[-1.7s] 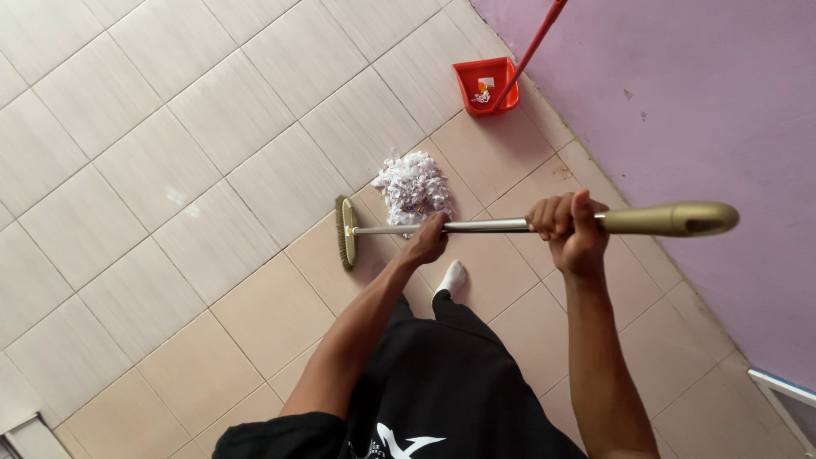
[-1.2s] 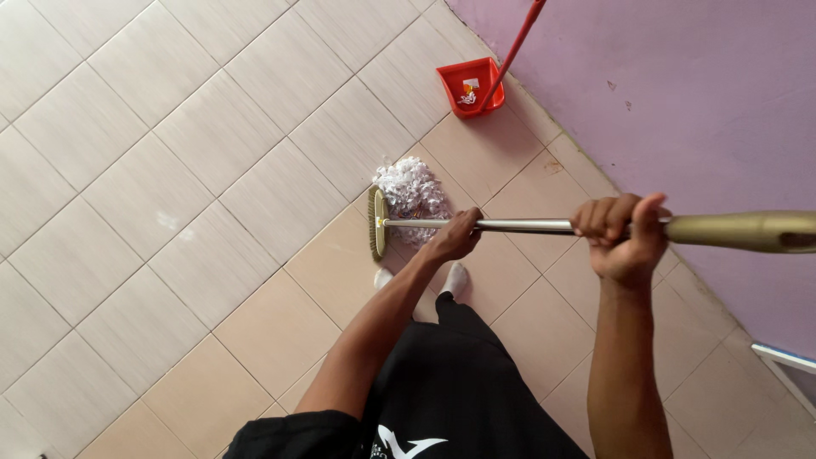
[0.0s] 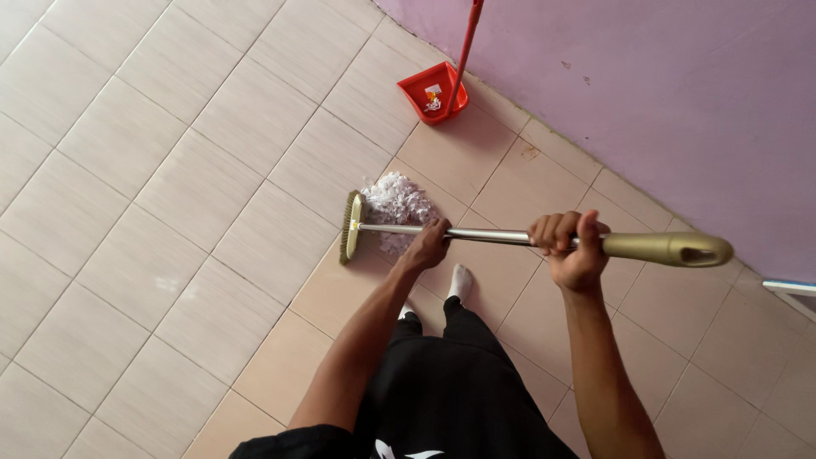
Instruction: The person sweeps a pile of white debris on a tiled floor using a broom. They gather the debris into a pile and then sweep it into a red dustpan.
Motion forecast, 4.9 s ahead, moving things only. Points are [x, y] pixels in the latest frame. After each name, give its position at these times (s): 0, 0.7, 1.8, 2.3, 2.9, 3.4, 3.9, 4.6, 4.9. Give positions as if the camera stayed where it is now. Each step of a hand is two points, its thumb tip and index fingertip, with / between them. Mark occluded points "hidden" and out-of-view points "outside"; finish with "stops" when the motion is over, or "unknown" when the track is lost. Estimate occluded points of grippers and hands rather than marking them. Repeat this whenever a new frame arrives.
broom with metal pole and olive-gold head: [460, 235] [451, 244] [459, 178] [446, 164] [426, 146] [379, 154] [369, 156] [364, 126] [357, 116]
red long-handled dustpan: [435, 93] [435, 93] [435, 93] [435, 93] [435, 93] [435, 93] [435, 93] [432, 90] [426, 111]
left hand: [449, 239]/[448, 231] [441, 253]/[439, 245] [461, 181]/[454, 190] [446, 168]/[439, 175] [431, 151]/[426, 154] [386, 153]/[384, 154] [379, 146]/[377, 146] [374, 124]/[369, 130] [369, 108]/[367, 127]
right hand: [597, 212]/[567, 246] [592, 199]/[557, 236] [491, 113]/[498, 144] [459, 112]/[464, 127] [433, 124]/[426, 121] [469, 93]/[470, 98] [456, 16]/outside [464, 62]/[469, 56] [480, 72]/[483, 66]

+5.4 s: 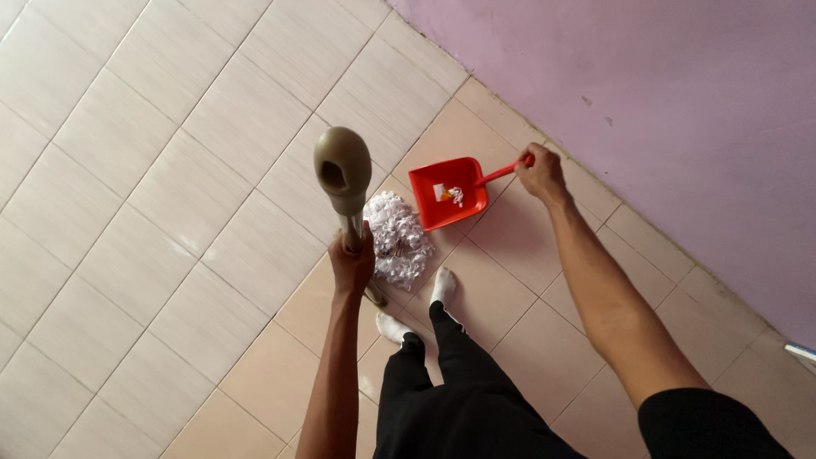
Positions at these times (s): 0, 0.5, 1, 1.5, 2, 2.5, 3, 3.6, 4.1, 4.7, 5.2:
broom with metal pole and olive-gold head: [352, 238] [359, 243] [369, 248] [378, 258] [416, 281] [403, 377] [365, 374] [373, 368] [399, 371] [430, 375] [457, 373]
red long-handled dustpan: [450, 193] [468, 181] [475, 184] [477, 188] [443, 259] stops
pile of white shredded paper: [398, 238] [398, 238] [398, 238] [398, 238] [398, 238] [398, 238] [398, 238] [398, 238] [398, 238] [353, 330] [359, 332]
left hand: [369, 226]/[366, 242] [376, 228]/[374, 245] [388, 234]/[386, 244] [391, 249]/[390, 249] [417, 285]/[405, 292] [412, 328]/[405, 329] [376, 338]/[370, 338] [387, 336]/[379, 335] [413, 333]/[406, 327] [438, 332]/[433, 324] [463, 331]/[455, 325]
right hand: [521, 164]/[523, 162] [548, 161]/[547, 161] [566, 155]/[562, 152] [555, 153]/[574, 126] [419, 364]/[399, 334] outside [422, 420]/[428, 428] [401, 404]/[425, 425] [444, 433]/[467, 447] outside outside/[576, 457]

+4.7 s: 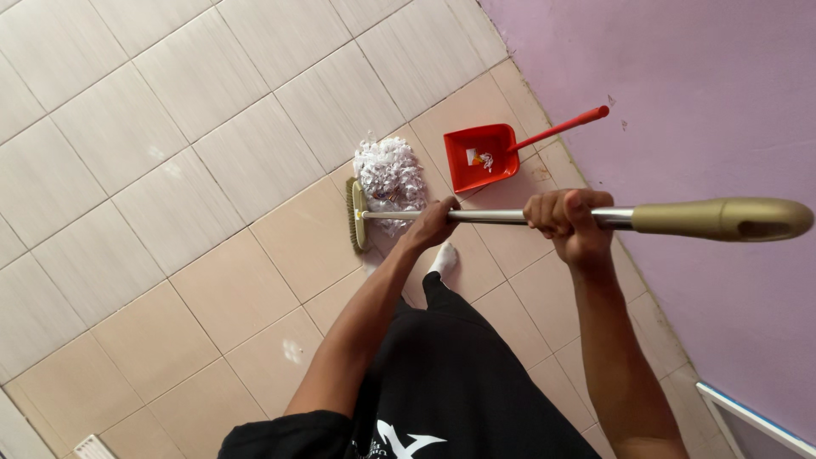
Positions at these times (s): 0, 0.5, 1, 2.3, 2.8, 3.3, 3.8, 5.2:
broom with metal pole and olive-gold head: [467, 215] [496, 212] [436, 205] [431, 213] [476, 206] [425, 196] [425, 198] [466, 201]
pile of white shredded paper: [391, 181] [401, 178] [386, 173] [386, 173] [388, 180] [378, 170] [378, 170] [399, 171]
left hand: [458, 219]/[455, 211] [487, 214]/[481, 207] [428, 202]/[423, 201] [423, 210]/[420, 209] [469, 207]/[465, 199] [419, 195]/[416, 195] [422, 196]/[421, 194] [455, 197]/[456, 193]
right hand: [577, 193]/[572, 229] [664, 189]/[625, 224] [549, 201]/[537, 232] [520, 206]/[521, 233] [618, 187]/[591, 222] [554, 172]/[532, 208] [503, 197]/[506, 227] [562, 212]/[554, 247]

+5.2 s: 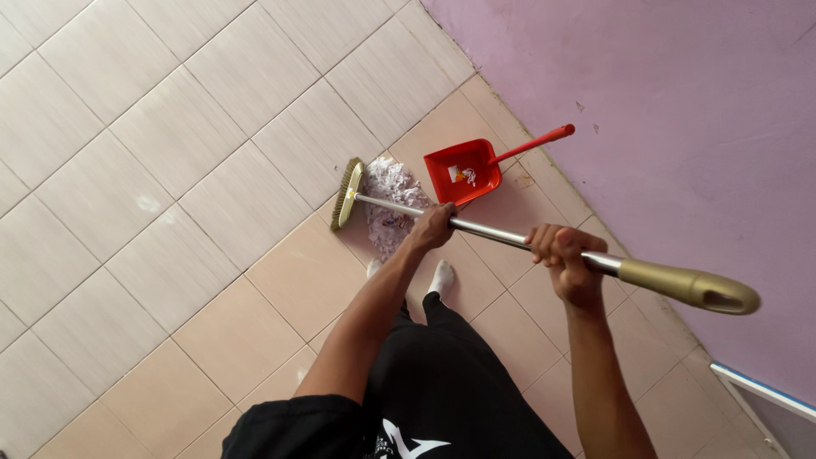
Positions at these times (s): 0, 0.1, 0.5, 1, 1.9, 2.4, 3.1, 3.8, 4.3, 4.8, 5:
broom with metal pole and olive-gold head: [465, 226] [471, 228] [489, 226] [427, 224] [483, 228] [472, 213] [503, 220] [437, 232] [464, 234] [479, 228] [452, 227]
left hand: [452, 220]/[452, 217] [460, 222]/[460, 220] [480, 224]/[474, 220] [419, 218]/[413, 218] [471, 224]/[470, 220] [457, 211]/[454, 207] [490, 222]/[486, 217] [430, 233]/[427, 229] [457, 233]/[454, 227] [472, 231]/[468, 226] [446, 232]/[443, 226]
right hand: [562, 233]/[558, 264] [574, 232]/[570, 266] [642, 226]/[616, 261] [516, 229]/[513, 257] [616, 229]/[594, 261] [619, 200]/[597, 237] [634, 227]/[618, 264] [541, 207]/[541, 243] [576, 217]/[570, 256] [631, 210]/[613, 248] [598, 201]/[585, 239]

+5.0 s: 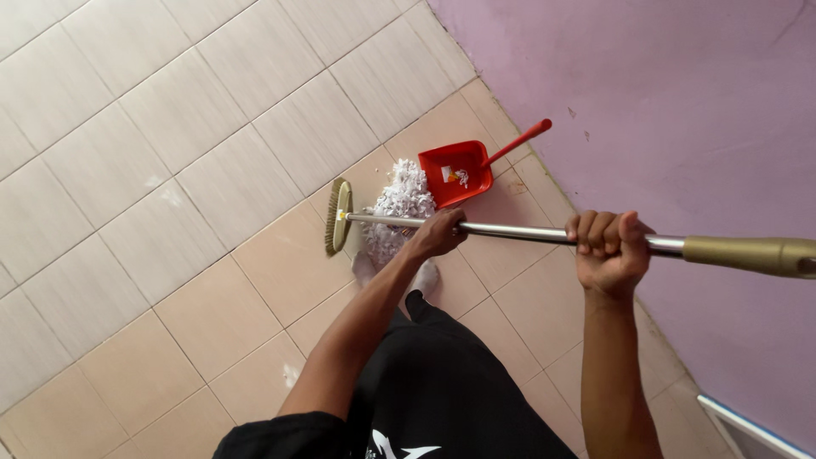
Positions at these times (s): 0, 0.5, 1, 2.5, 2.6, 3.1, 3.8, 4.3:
broom with metal pole and olive-gold head: [476, 228] [434, 231] [497, 240] [507, 231] [507, 230] [487, 229] [470, 235] [473, 226]
pile of white shredded paper: [400, 207] [397, 201] [419, 206] [420, 207] [418, 207] [410, 203] [401, 199] [401, 195]
left hand: [464, 233]/[461, 227] [426, 237]/[424, 236] [488, 245]/[483, 239] [496, 234]/[494, 229] [498, 235]/[494, 229] [483, 240]/[479, 233] [464, 244]/[459, 235] [465, 233]/[463, 223]
right hand: [640, 216]/[618, 252] [537, 209]/[535, 241] [661, 227]/[627, 260] [713, 230]/[658, 261] [725, 224]/[665, 258] [598, 197]/[574, 220] [581, 200]/[570, 239] [610, 205]/[578, 236]

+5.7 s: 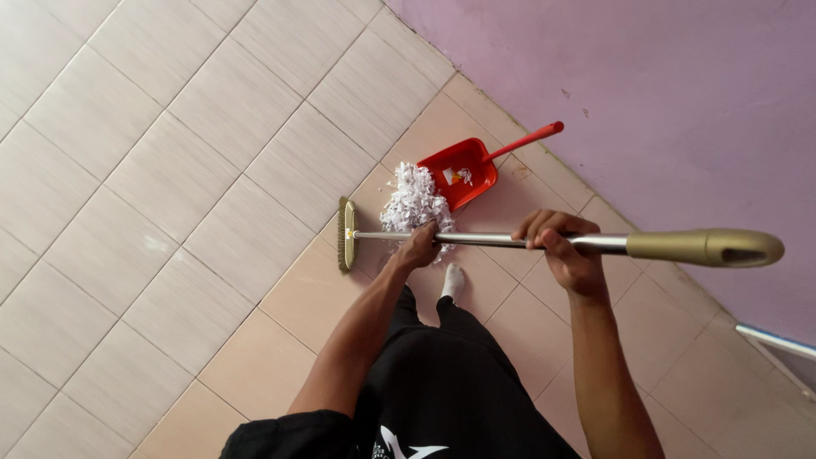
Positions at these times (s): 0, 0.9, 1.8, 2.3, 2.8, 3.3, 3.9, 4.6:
broom with metal pole and olive-gold head: [450, 238] [500, 239] [479, 227] [531, 242] [491, 223] [493, 226] [502, 240] [502, 236]
pile of white shredded paper: [417, 207] [421, 214] [411, 212] [435, 221] [423, 217] [423, 213] [425, 216] [428, 219]
left hand: [437, 241]/[437, 235] [485, 241]/[486, 232] [462, 226]/[463, 218] [512, 243]/[513, 234] [471, 219]/[473, 217] [474, 224]/[478, 221] [484, 244]/[486, 236] [488, 236]/[488, 231]
right hand: [549, 229]/[543, 247] [675, 255]/[640, 291] [642, 236]/[609, 271] [765, 276]/[699, 306] [703, 248]/[645, 281] [654, 244]/[621, 278] [737, 237]/[668, 273] [681, 250]/[639, 275]

